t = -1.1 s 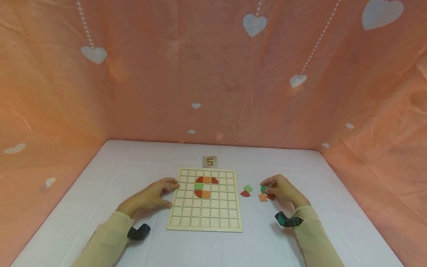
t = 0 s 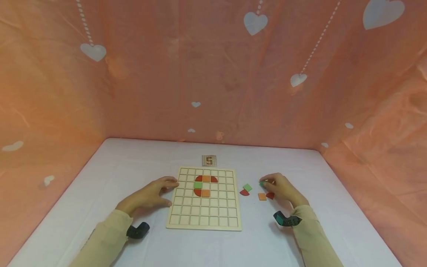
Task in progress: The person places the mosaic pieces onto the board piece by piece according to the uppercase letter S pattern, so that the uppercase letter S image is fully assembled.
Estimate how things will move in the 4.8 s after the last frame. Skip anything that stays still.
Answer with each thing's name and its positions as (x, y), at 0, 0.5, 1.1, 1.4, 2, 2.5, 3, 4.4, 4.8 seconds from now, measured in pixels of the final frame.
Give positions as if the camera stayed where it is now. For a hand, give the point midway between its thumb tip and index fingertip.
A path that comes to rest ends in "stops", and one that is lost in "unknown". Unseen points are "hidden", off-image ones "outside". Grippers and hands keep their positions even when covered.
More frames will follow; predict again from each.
dark green quarter-circle tile: (262, 184) (262, 178) (254, 177) (250, 178) (237, 177) (230, 182) (219, 191) (213, 194) (213, 193)
right hand: (259, 184) (257, 179) (250, 177) (246, 179) (233, 178) (227, 183) (215, 192) (209, 194) (209, 194)

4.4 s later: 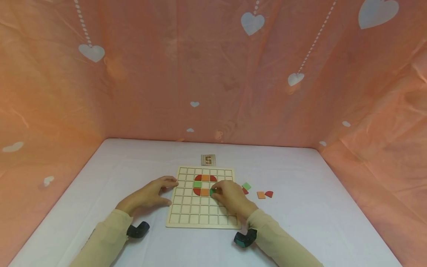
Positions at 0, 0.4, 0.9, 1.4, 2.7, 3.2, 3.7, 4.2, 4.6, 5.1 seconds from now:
right hand: (208, 193) (208, 193) (207, 194) (207, 195) (219, 191) (230, 185) (241, 181) (245, 185) stops

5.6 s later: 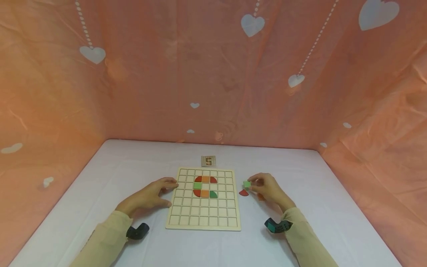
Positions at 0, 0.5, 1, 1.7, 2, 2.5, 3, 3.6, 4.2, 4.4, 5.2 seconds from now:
light green square tile: (247, 184) (240, 184) (233, 187) (222, 195) (217, 199) (215, 201) stops
right hand: (246, 185) (240, 186) (233, 189) (221, 196) (216, 200) (214, 202) (211, 203) (211, 204) (211, 205) (211, 205) (217, 197)

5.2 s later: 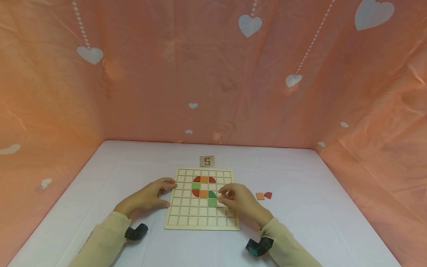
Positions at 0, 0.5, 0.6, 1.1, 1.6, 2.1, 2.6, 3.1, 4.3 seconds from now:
right hand: (216, 197) (224, 190) (226, 189) (235, 184) (239, 189) (240, 192) (240, 194) (241, 191) (237, 185)

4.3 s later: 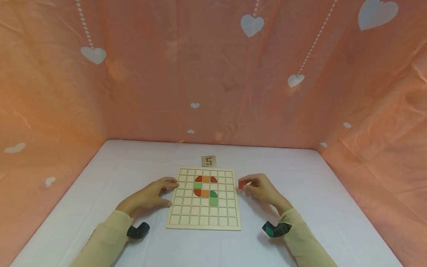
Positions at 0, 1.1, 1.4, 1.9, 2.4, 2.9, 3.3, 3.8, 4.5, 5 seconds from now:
red quarter-circle tile: (242, 185) (230, 192) (225, 196) (218, 205) (215, 210) stops
right hand: (239, 185) (226, 193) (221, 197) (214, 206) (210, 210) stops

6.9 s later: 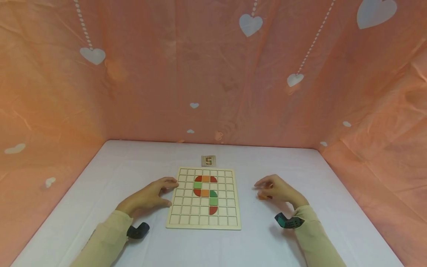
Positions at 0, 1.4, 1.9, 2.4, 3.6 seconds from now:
orange square tile: (262, 197) (253, 190) (243, 189) (230, 193) (206, 209)
right hand: (254, 191) (252, 191) (242, 190) (228, 194) (202, 211)

